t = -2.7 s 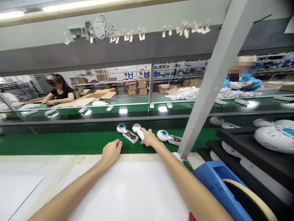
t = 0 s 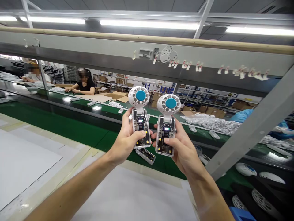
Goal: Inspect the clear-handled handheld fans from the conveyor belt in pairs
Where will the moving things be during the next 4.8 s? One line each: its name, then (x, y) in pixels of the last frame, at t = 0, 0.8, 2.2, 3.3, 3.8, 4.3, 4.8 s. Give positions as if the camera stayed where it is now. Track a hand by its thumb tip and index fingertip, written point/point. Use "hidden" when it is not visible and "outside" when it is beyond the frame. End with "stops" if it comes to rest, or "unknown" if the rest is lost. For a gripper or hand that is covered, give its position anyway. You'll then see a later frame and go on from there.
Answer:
white clear-handled fan: (140, 118) (142, 121) (125, 126) (127, 144) stops
white clear-handled fan: (167, 125) (169, 126) (193, 139) (150, 156) stops
white clear-handled fan: (145, 154) (145, 154) (145, 154) (93, 132) (87, 133) (95, 127) (134, 112)
white clear-handled fan: hidden hidden (162, 142) (152, 142) (152, 138) (163, 127) (171, 121)
left hand: (147, 131)/(135, 109) (149, 132)/(137, 111) (139, 125)/(134, 121) (111, 128)/(108, 127) (94, 127)/(88, 126) (101, 118)/(101, 119) (140, 122)/(136, 109)
right hand: (162, 137)/(166, 115) (165, 136)/(166, 116) (177, 132)/(177, 131) (153, 150)/(156, 148) (151, 143)/(151, 145) (161, 130)/(162, 130) (168, 132)/(171, 121)

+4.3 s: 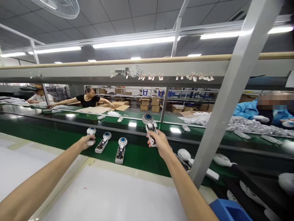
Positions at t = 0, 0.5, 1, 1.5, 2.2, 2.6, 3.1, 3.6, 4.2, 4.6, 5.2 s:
white clear-handled fan: (90, 137) (107, 118) (97, 121) (86, 120) (63, 119) (70, 121) (79, 130) (82, 126) (97, 135) (89, 139) (72, 134)
white clear-handled fan: (150, 129) (151, 122) (144, 125) (144, 126) (147, 125) (146, 126) (167, 136) (169, 130) (142, 146) (133, 150) (127, 151)
white clear-handled fan: (183, 162) (183, 162) (183, 162) (183, 162) (183, 162) (183, 162) (183, 162) (183, 162) (183, 162) (183, 162) (98, 140)
white clear-handled fan: (200, 166) (200, 166) (200, 166) (200, 166) (200, 166) (200, 166) (200, 166) (200, 166) (200, 166) (200, 166) (108, 147)
left hand: (96, 128)/(96, 129) (122, 126)/(119, 116) (124, 132)/(120, 116) (122, 131)/(119, 116) (120, 129)/(116, 116) (120, 129)/(116, 116) (107, 121)/(104, 123) (110, 121)/(107, 118) (106, 135)/(102, 135) (105, 138)/(102, 136) (106, 135)/(106, 137)
right hand: (148, 132)/(150, 132) (147, 132)/(151, 122) (139, 136)/(144, 119) (140, 136)/(144, 119) (141, 134)/(145, 117) (140, 134)/(146, 117) (147, 135)/(153, 132) (153, 128)/(154, 127) (139, 144)/(141, 143) (126, 149)/(127, 149) (112, 148)/(115, 149)

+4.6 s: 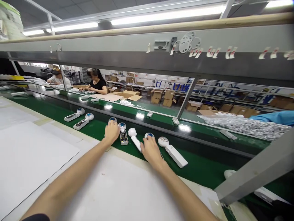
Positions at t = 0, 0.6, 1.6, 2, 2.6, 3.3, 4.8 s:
white clear-handled fan: (112, 128) (52, 105) stops
white clear-handled fan: (151, 144) (62, 109) stops
white clear-handled fan: (123, 134) (115, 129) (166, 116) (166, 115) hidden (160, 116) (153, 118)
white clear-handled fan: (135, 139) (126, 140) (189, 119) (191, 119) (195, 115) (189, 118) (181, 122)
left hand: (121, 127)/(117, 124) (122, 124)/(121, 126) (159, 132)/(152, 111) (161, 133)/(153, 110) (159, 129)/(150, 109) (157, 140)/(153, 111) (154, 137)/(153, 113)
right hand: (143, 142)/(143, 141) (129, 138)/(130, 139) (173, 133)/(175, 113) (172, 135)/(174, 112) (174, 133)/(176, 112) stops

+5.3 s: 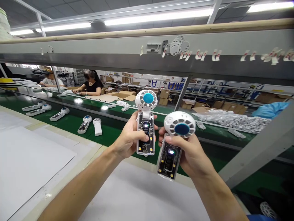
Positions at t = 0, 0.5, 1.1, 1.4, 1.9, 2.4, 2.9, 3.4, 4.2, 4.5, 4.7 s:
white clear-handled fan: (146, 123) (126, 125) (146, 143) (137, 144) (82, 122) stops
white clear-handled fan: (174, 145) (169, 144) (165, 144) (158, 151) (94, 127) stops
white clear-handled fan: (97, 126) (97, 126) (97, 126) (97, 126) (74, 118) (80, 114) hidden hidden hidden hidden hidden
white clear-handled fan: (173, 156) (173, 156) (173, 156) (173, 156) (101, 130) (110, 124) (154, 112) (195, 114) (174, 114) stops
left hand: (151, 139)/(150, 114) (139, 114)/(134, 118) (158, 137)/(154, 135) (150, 136)/(146, 133) (90, 116)/(89, 115) (88, 109)/(90, 111) (123, 118)/(130, 108) (153, 128)/(145, 108) (149, 125)/(141, 105) (149, 124)/(141, 105) (149, 124)/(143, 107)

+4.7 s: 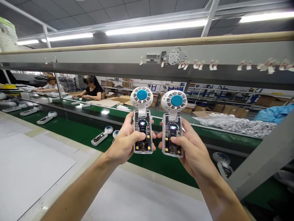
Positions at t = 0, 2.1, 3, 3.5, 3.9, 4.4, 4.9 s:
white clear-handled fan: (142, 120) (137, 138) (125, 143) stops
white clear-handled fan: (173, 124) (166, 145) (83, 137) stops
white clear-handled fan: (223, 165) (223, 165) (223, 165) (177, 155) hidden (137, 124) (142, 122)
white clear-handled fan: hidden (274, 186) (274, 186) (236, 172) (202, 162) hidden (176, 128)
left hand: (150, 133)/(143, 114) (143, 141)/(138, 136) (152, 146)/(150, 141) (161, 150)/(158, 149) (148, 137)/(146, 129) (146, 131)/(140, 114) (149, 134)/(141, 113)
right hand: (168, 134)/(170, 115) (154, 140)/(156, 138) (184, 146)/(190, 146) (191, 155)/(200, 155) (181, 153)/(182, 155) (173, 134)/(171, 125) (169, 137)/(174, 116)

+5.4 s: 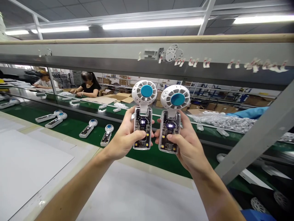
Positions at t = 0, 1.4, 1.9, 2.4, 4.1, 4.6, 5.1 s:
white clear-handled fan: hidden hidden (108, 124) (119, 130) (134, 134) (119, 135) (112, 137)
white clear-handled fan: (172, 120) (167, 125) (185, 135) (201, 143) (139, 153) (135, 144) (135, 144)
white clear-handled fan: hidden hidden hidden (160, 147) (160, 147) (160, 147) (150, 146)
white clear-handled fan: hidden hidden hidden hidden (191, 151) (183, 147) hidden
left hand: (149, 131)/(142, 108) (149, 130)/(143, 113) (131, 116)/(126, 116) (133, 117)/(128, 119) (141, 134)/(137, 134) (125, 137)/(122, 132) (161, 154)/(154, 150)

